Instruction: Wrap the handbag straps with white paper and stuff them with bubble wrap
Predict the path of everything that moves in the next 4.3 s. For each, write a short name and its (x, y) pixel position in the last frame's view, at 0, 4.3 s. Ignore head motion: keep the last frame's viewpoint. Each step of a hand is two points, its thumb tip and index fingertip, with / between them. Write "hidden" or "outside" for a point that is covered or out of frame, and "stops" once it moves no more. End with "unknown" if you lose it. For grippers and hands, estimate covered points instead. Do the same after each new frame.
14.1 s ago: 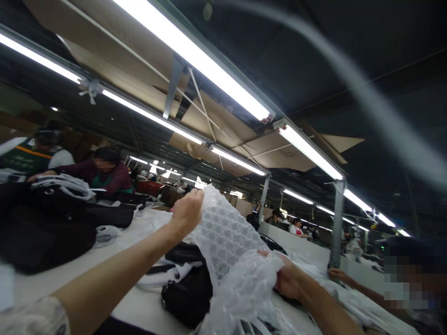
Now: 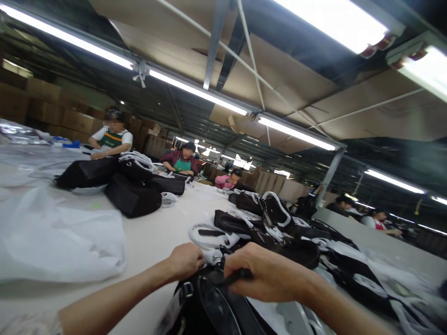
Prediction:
black handbag with white-wrapped handles: (218, 309) (209, 284)
left hand: (212, 265)/(198, 269) (240, 222)/(239, 218)
right hand: (236, 289)/(229, 292) (268, 250)/(261, 234)

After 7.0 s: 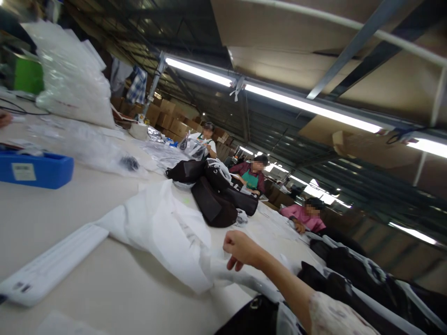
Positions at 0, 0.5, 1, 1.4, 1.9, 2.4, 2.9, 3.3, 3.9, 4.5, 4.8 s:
black handbag with white-wrapped handles: (255, 320) outside outside outside outside outside outside hidden hidden outside outside
white serrated plastic tie: hidden (409, 299) outside outside outside outside outside outside outside outside outside

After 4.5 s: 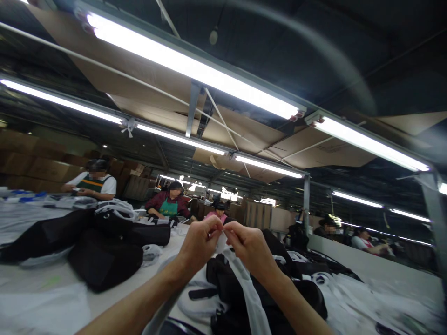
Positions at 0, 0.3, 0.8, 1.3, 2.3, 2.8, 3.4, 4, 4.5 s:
black handbag with white-wrapped handles: (182, 329) (185, 330) outside outside outside outside outside outside outside
white serrated plastic tie: (221, 238) (225, 231) (230, 205) (227, 186) (237, 304) stops
left hand: (217, 232)/(220, 235) (223, 229)/(221, 233) (216, 225)/(218, 226) (217, 204)/(216, 198) outside outside outside outside outside
right hand: (224, 231)/(222, 237) (233, 216)/(232, 223) (244, 190)/(241, 195) outside/(244, 282) outside outside outside outside outside

